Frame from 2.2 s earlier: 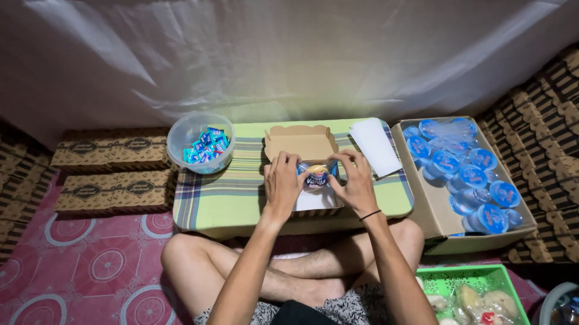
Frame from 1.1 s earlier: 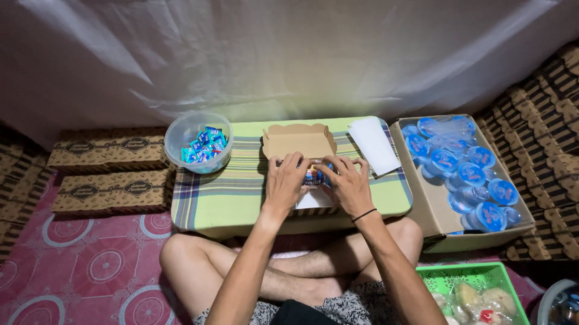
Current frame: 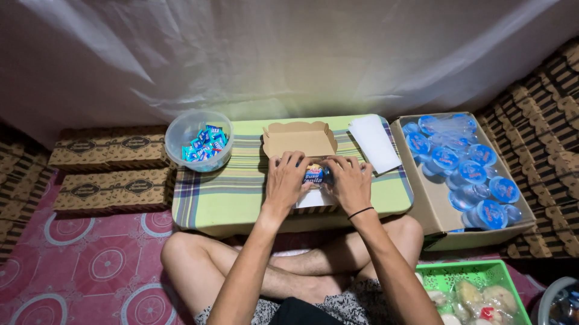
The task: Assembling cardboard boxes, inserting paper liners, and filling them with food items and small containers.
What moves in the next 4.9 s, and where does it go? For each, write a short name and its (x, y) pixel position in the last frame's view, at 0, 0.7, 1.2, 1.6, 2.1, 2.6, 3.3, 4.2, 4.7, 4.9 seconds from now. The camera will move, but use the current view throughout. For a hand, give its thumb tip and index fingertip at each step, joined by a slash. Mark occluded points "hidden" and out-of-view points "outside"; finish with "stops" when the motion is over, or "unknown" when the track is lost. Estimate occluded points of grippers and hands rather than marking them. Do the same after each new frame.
pale yellow bun in clear wrap: (468, 292) (468, 292) (468, 292) (468, 292) (468, 292) (468, 292) (457, 276) (341, 225) (292, 221) (294, 221)
left hand: (311, 184)/(311, 164) (285, 167)/(279, 161) (270, 185)/(268, 170) (264, 181)/(268, 169) (269, 186)/(268, 173) (269, 188)/(268, 173) (266, 190)/(267, 175) (273, 189)/(272, 185) (281, 199)/(282, 200) (282, 200)/(282, 201)
right hand: (327, 186)/(325, 164) (337, 169)/(342, 154) (343, 180)/(343, 169) (462, 229)/(464, 226) (487, 286)/(513, 278) (438, 279)/(460, 276) (452, 276)/(456, 272) (351, 206)/(344, 191) (322, 199)/(314, 195) (320, 200)/(318, 201)

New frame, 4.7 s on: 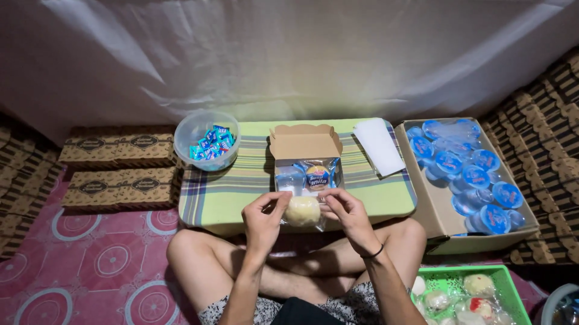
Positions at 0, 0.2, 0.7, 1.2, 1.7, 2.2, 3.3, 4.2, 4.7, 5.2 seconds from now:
pale yellow bun in clear wrap: (303, 210) (305, 211) (306, 207) (328, 192) (317, 201) (324, 218) (313, 203) (319, 180) (319, 196) (321, 195)
left hand: (289, 194)/(290, 195) (289, 194)/(289, 196) (290, 190)/(288, 188) (303, 199)/(298, 192) (298, 198)/(282, 197) (310, 202)/(295, 194) (294, 192)/(295, 193) (306, 175)/(304, 168) (307, 187)/(303, 189) (316, 201)/(311, 191)
right hand: (328, 196)/(320, 192) (326, 197)/(324, 197) (324, 199)/(321, 191) (347, 189)/(343, 190) (337, 201)/(336, 200) (326, 205)/(321, 199) (331, 208)/(330, 189) (329, 189)/(331, 168) (330, 198)/(332, 190) (333, 193)/(332, 188)

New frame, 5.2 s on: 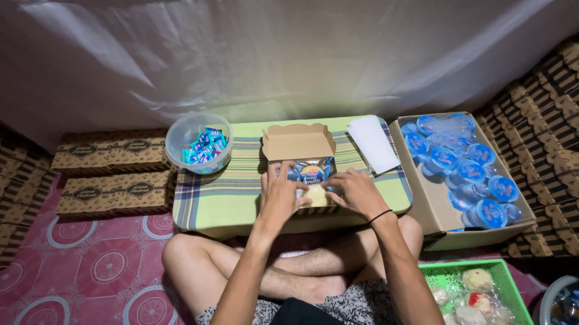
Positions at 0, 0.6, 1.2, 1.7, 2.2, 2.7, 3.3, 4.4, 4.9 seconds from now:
patterned brown cardboard snack box: (301, 177) (301, 177) (305, 177) (305, 176) (306, 186) (306, 179) (306, 188) stops
left hand: (311, 202)/(306, 192) (290, 182)/(283, 164) (272, 162)/(260, 151) (272, 160)/(266, 153) (266, 177)/(268, 162) (260, 165)/(263, 153) (266, 184)/(270, 173) (279, 216)/(278, 193) (303, 213)/(299, 192)
right hand: (327, 193)/(327, 188) (336, 183)/(334, 176) (347, 149)/(341, 146) (340, 152)/(343, 142) (346, 174)/(343, 158) (347, 163)/(346, 151) (345, 185)/(340, 162) (339, 216)/(337, 191) (318, 213)/(316, 198)

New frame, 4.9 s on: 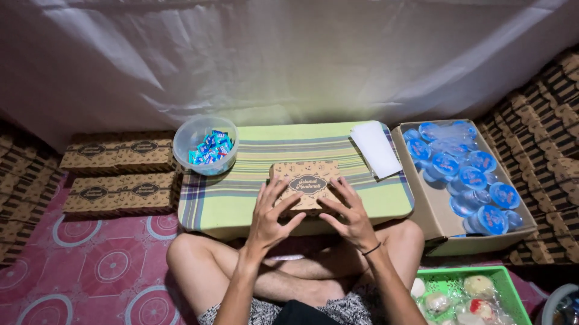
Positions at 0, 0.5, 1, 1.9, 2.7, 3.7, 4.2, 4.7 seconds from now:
left hand: (306, 215)/(302, 194) (314, 215)/(308, 204) (305, 210)/(305, 203) (310, 217)/(293, 184) (297, 160)/(295, 153) (295, 161)/(294, 164) (294, 161)/(295, 164) (301, 164)/(302, 167)
right hand: (320, 215)/(318, 199) (313, 212)/(314, 201) (328, 210)/(334, 194) (334, 201)/(329, 184) (326, 160)/(324, 152) (311, 162)/(313, 159) (315, 164)/(315, 165) (307, 168)/(307, 163)

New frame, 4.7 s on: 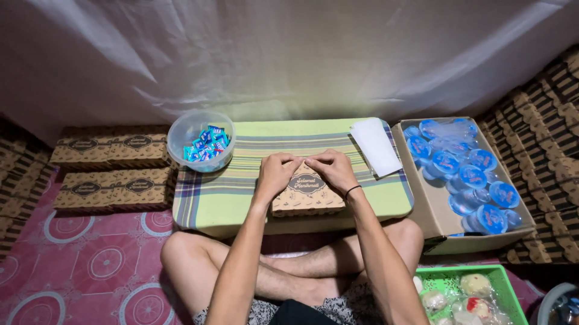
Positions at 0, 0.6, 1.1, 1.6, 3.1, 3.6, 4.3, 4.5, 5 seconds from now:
patterned brown cardboard snack box: (307, 186) (306, 184) (307, 184) (306, 183) (291, 205) (218, 228) (110, 203) (111, 194) (96, 182)
left hand: (301, 160)/(302, 163) (279, 180)/(270, 164) (298, 198)/(281, 175) (309, 210)/(307, 200) (269, 244)/(241, 228) (232, 262)/(224, 255) (117, 216)/(106, 233) (115, 207)/(106, 224) (135, 193)/(93, 194)
right hand: (307, 164)/(307, 159) (328, 181)/(340, 160) (334, 190)/(336, 169) (314, 208)/(312, 199) (330, 231)/(336, 204) (273, 260)/(281, 226) (337, 204)/(344, 188) (340, 201)/(347, 186) (341, 200)/(349, 187)

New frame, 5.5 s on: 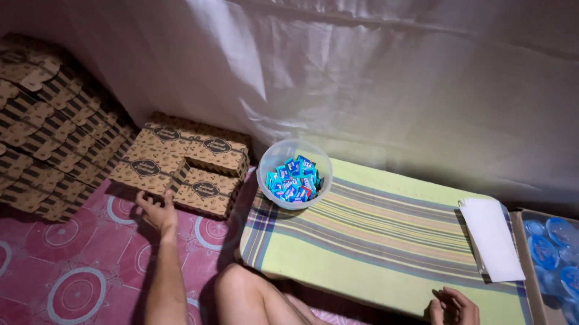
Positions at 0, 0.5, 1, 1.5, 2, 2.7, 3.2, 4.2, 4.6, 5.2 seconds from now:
patterned brown cardboard snack box: (147, 170) (148, 170) (216, 154) stops
patterned brown cardboard snack box: hidden hidden hidden hidden hidden hidden hidden outside (453, 287) (422, 276)
left hand: (171, 193)/(143, 190) (172, 193)/(146, 192) (254, 199)/(250, 199) (427, 292)/(430, 264) (389, 282)/(391, 252) (358, 266)/(361, 240) (356, 259)/(358, 235) (402, 284)/(399, 255) (404, 304)/(388, 247) (387, 309)/(393, 260)
right hand: (434, 305)/(447, 295) (435, 306)/(447, 296) (465, 321)/(475, 307) (469, 321)/(472, 308) (468, 319)/(465, 304) outside outside outside outside/(446, 306) (445, 318)/(469, 305)

